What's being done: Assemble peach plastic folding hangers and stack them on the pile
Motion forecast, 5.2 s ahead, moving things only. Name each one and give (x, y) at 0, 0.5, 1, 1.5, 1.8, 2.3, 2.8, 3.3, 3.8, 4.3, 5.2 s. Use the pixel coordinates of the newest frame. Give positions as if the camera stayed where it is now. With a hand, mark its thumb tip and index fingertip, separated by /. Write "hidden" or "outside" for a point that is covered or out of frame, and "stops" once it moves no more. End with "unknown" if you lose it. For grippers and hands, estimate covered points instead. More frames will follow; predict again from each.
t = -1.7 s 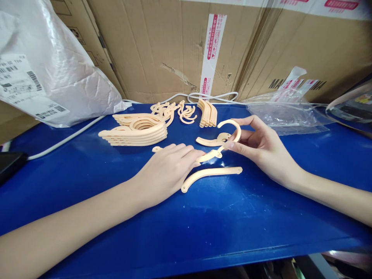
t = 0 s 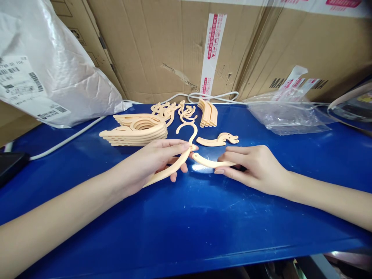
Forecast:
peach hanger body with hook: (183, 158) (185, 162) (187, 163) (188, 163) (190, 164) (190, 163) (197, 166) (194, 175) (197, 178) (222, 181) (227, 168)
curved peach hanger arm: (216, 164) (215, 161) (216, 165) (217, 167) (218, 168) (218, 167) (223, 166) (224, 163) (223, 157) (218, 139) (221, 132)
peach notched hanger end piece: (213, 143) (213, 143) (213, 143) (213, 143) (213, 143) (213, 143) (213, 143) (213, 143) (213, 143) (213, 143) (214, 155)
peach notched hanger end piece: (227, 138) (227, 138) (227, 138) (227, 138) (227, 138) (227, 138) (227, 138) (227, 138) (227, 138) (227, 138) (220, 158)
left hand: (196, 144)/(197, 155) (198, 151)/(200, 156) (200, 154)/(199, 162) (199, 154)/(198, 161) (200, 155)/(198, 162) (199, 157)/(199, 166) (200, 170)/(196, 175) (203, 184)/(189, 182) (207, 187)/(193, 182) (210, 193)/(200, 187) (194, 167)/(205, 166)
right hand: (218, 170)/(223, 170) (219, 166)/(220, 161) (219, 170)/(218, 166) (220, 172)/(222, 169) (220, 173)/(226, 172) (221, 172)/(225, 171) (214, 175)/(225, 166) (213, 183)/(217, 152) (218, 176)/(218, 161) (221, 159)/(224, 160) (228, 147)/(216, 145)

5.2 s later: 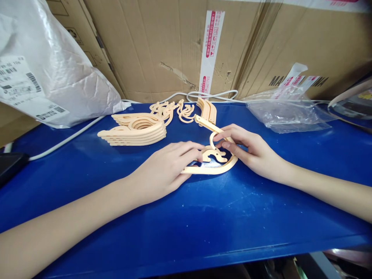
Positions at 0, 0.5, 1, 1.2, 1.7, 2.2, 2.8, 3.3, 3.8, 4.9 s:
peach hanger body with hook: (224, 167) (229, 162) (228, 164) (231, 160) (234, 154) (232, 154) stops
curved peach hanger arm: (218, 131) (220, 133) (218, 138) (220, 138) (229, 135) (226, 136) (228, 133) stops
peach notched hanger end piece: (210, 154) (199, 151) (197, 153) (196, 152) (191, 153) (190, 158) (194, 163) (193, 167) stops
peach notched hanger end piece: (217, 157) (205, 154) hidden hidden hidden hidden hidden hidden hidden hidden
left hand: (190, 166)/(202, 165) (188, 166)/(193, 159) (187, 162)/(188, 157) (184, 159)/(183, 157) (196, 157)/(189, 158) (195, 158)/(186, 169) (195, 165)/(193, 171) (202, 173)/(190, 173) (203, 174)/(190, 171) (204, 175)/(190, 168)
right hand: (225, 145)/(213, 143) (228, 138)/(219, 144) (214, 177)/(213, 166) (217, 174)/(216, 170) (219, 173)/(219, 168) (218, 171)/(208, 162) (218, 171)/(212, 162) (220, 172)/(210, 161) (219, 173)/(211, 162) (219, 173)/(210, 165)

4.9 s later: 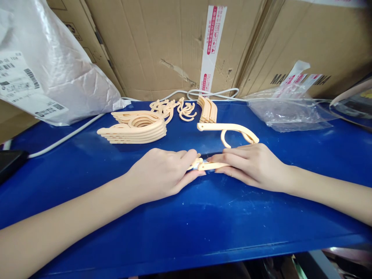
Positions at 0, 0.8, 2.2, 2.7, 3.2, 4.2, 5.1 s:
peach hanger body with hook: (234, 149) (235, 151) (228, 157) (229, 158) (229, 158) (226, 166) (226, 173)
curved peach hanger arm: (230, 127) (230, 131) (222, 138) (223, 141) (224, 140) (221, 139) (211, 134)
left hand: (204, 172)/(190, 165) (206, 175)/(194, 166) (201, 171)/(186, 166) (201, 170)/(186, 166) (201, 170)/(188, 165) (205, 178)/(192, 184) (213, 194)/(192, 191)
right hand: (220, 170)/(211, 162) (220, 173)/(210, 163) (218, 171)/(207, 169) (218, 172)/(207, 172) (217, 172)/(206, 168) (223, 186)/(214, 172) (226, 143)/(214, 146)

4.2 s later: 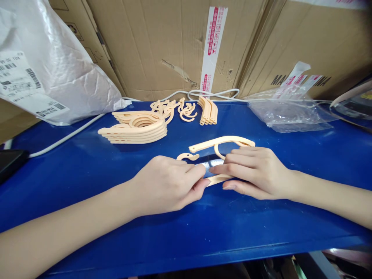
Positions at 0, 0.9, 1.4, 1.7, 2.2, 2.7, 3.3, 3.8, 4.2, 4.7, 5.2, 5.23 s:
peach hanger body with hook: (227, 167) (227, 174) (222, 182) (220, 184) (220, 185) (221, 185) (221, 180) (222, 178) (222, 177) stops
curved peach hanger arm: (222, 140) (212, 135) (212, 134) (213, 133) (214, 131) (214, 131) (215, 132) (214, 133) (213, 135) (210, 140) (208, 147) (208, 148)
peach notched hanger end piece: hidden hidden (188, 193) (197, 176) (213, 172) (216, 172) (220, 170) (222, 171) (222, 171) (223, 172) hidden hidden
left hand: (206, 178)/(193, 184) (214, 195)/(193, 191) (205, 174)/(204, 170) (205, 175)/(206, 167) (201, 180)/(213, 185) (207, 199)/(217, 188) (204, 192)/(216, 183) (205, 191)/(217, 182) (206, 189)/(217, 180) (205, 186)/(215, 180) (202, 179)/(213, 174) (202, 179)/(212, 174)
right hand: (224, 187)/(215, 173) (227, 144)/(215, 147) (220, 151)/(212, 148) (220, 152)/(213, 149) (220, 152)/(213, 148) (220, 151)/(215, 147) (221, 150)/(214, 146) (222, 150)/(213, 146) (222, 151)/(213, 148) (221, 155)/(211, 153) (222, 159)/(211, 159) (222, 160)/(211, 160)

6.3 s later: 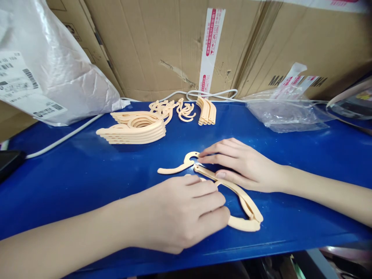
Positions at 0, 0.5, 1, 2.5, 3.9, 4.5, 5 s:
peach hanger body with hook: (235, 218) (225, 206) (192, 183) (177, 159) (186, 151) stops
curved peach hanger arm: (233, 188) (231, 179) (212, 171) (190, 176) (192, 170) (197, 160) (197, 163)
peach notched hanger end piece: (184, 164) (196, 154) (208, 142) (229, 167) (223, 142) (221, 152) (223, 156)
left hand: (214, 218)/(222, 215) (202, 188)/(212, 196) (194, 165)/(193, 162) (180, 147)/(186, 155) (198, 174)/(193, 171) (200, 164)/(197, 167) (200, 168)/(199, 166)
right hand: (215, 175)/(198, 164) (215, 155)/(213, 152) (221, 150)/(228, 152) (221, 187)/(218, 169) (226, 144)/(221, 150) (221, 157)/(217, 157) (216, 162)/(222, 165)

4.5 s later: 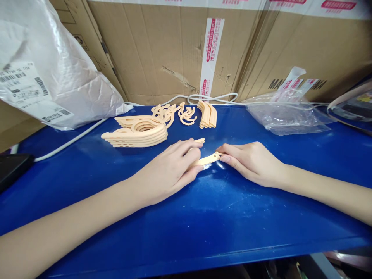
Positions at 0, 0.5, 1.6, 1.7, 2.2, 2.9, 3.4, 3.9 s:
peach hanger body with hook: (189, 151) (190, 154) (191, 154) (191, 154) (192, 156) stops
peach notched hanger end piece: (221, 155) (223, 158) (222, 160) (222, 160) hidden hidden (230, 167) (230, 167)
left hand: (201, 166)/(198, 169) (201, 170)/(200, 169) (202, 171)/(210, 160) (202, 171)/(210, 161) (203, 172)/(210, 163) (203, 176)/(201, 178) stops
right hand: (221, 159)/(217, 160) (217, 164)/(222, 167) (220, 168)/(228, 166) (220, 168)/(229, 167) (220, 168)/(231, 167) (221, 169)/(228, 163) (221, 169)/(226, 168) (221, 169)/(225, 170)

